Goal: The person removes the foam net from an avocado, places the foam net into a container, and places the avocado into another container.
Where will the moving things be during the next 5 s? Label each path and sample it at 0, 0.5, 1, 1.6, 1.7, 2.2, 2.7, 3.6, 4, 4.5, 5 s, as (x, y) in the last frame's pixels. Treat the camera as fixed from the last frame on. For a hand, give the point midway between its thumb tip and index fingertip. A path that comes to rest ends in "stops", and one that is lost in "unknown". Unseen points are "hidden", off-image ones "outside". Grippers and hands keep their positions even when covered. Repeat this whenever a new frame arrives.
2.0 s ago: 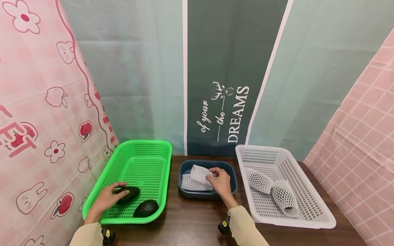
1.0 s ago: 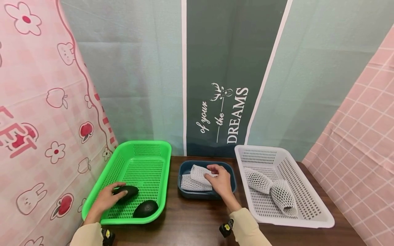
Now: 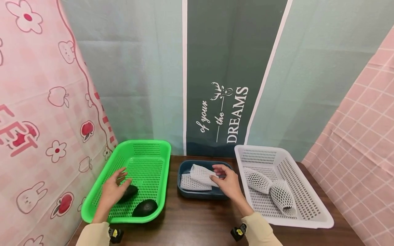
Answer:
left hand: (130, 174) (141, 171) (155, 172) (169, 175) (171, 176) (183, 178) (199, 181) (215, 189) (220, 191) (226, 193) (235, 194)
right hand: (215, 173) (220, 172) (225, 172) (234, 174) (236, 174) (243, 176) (249, 176) (267, 178) (272, 179) (281, 180) (289, 182)

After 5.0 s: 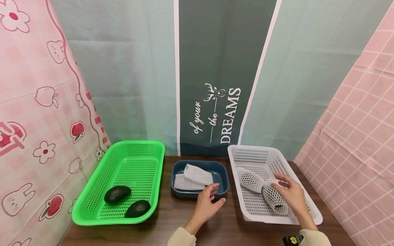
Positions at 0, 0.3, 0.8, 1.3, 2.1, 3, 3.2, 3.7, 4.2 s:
left hand: (227, 193) (233, 194) (240, 193) (247, 198) (251, 202) unknown
right hand: (280, 181) (281, 183) (280, 185) (281, 189) (276, 192) (277, 195) (277, 195) (279, 194) (281, 191)

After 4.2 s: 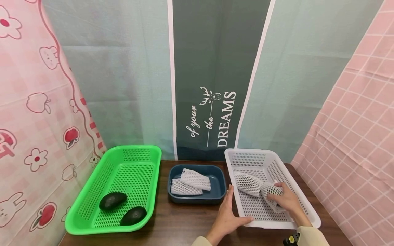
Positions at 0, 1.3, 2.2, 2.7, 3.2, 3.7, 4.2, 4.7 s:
dark green avocado: (272, 194) (273, 185) (273, 180) (267, 179) (256, 181) (249, 183) (243, 188) (235, 194)
white foam net: (272, 193) (273, 184) (272, 178) (266, 177) (255, 179) (247, 181) (241, 186) (233, 192)
left hand: (247, 202) (225, 197) (218, 198) (218, 198) (217, 197) (216, 197) (214, 196) (213, 195)
right hand: (279, 194) (277, 185) (277, 180) (272, 180) (261, 182) (254, 185) (249, 190) (240, 197)

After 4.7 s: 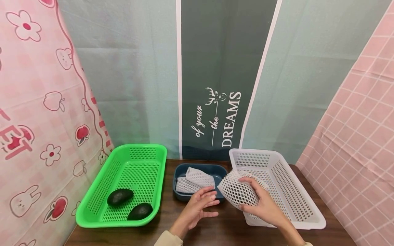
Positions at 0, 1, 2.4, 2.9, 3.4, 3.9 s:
dark green avocado: (239, 192) (227, 202) (215, 196) (210, 199) (206, 205) (204, 214)
white foam net: (238, 190) (226, 200) (214, 195) (210, 198) (206, 204) (203, 213)
left hand: (217, 193) (220, 196) (208, 198) (204, 203) (200, 210) (198, 220)
right hand: (244, 195) (232, 203) (228, 198) (225, 200) (220, 205) (217, 215)

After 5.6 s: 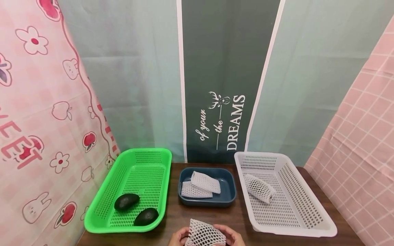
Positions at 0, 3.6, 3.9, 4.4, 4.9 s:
dark green avocado: (204, 237) (194, 240) (194, 240) (182, 239) (174, 237)
white foam net: (205, 235) (213, 238) (214, 238) (215, 238) (212, 232)
left hand: (197, 241) (198, 242) (199, 242) (187, 240) (180, 239)
right hand: (218, 238) (228, 242) (227, 242) (230, 236) (231, 218)

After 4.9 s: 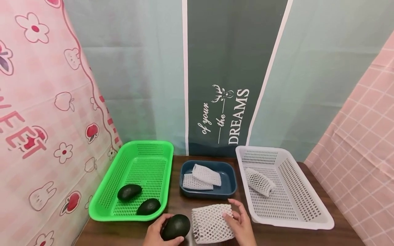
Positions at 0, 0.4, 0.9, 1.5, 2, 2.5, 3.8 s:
dark green avocado: (176, 228) (173, 217) (163, 197) (155, 187) (152, 182) (151, 184) (154, 188)
white foam net: (212, 223) (212, 207) (214, 193) (213, 176) (211, 174) (206, 176) (202, 180)
left hand: (181, 229) (178, 218) (169, 199) (161, 188) (157, 184) (156, 186) (158, 191)
right hand: (231, 210) (233, 200) (230, 188) (226, 174) (221, 172) (217, 174) (210, 185)

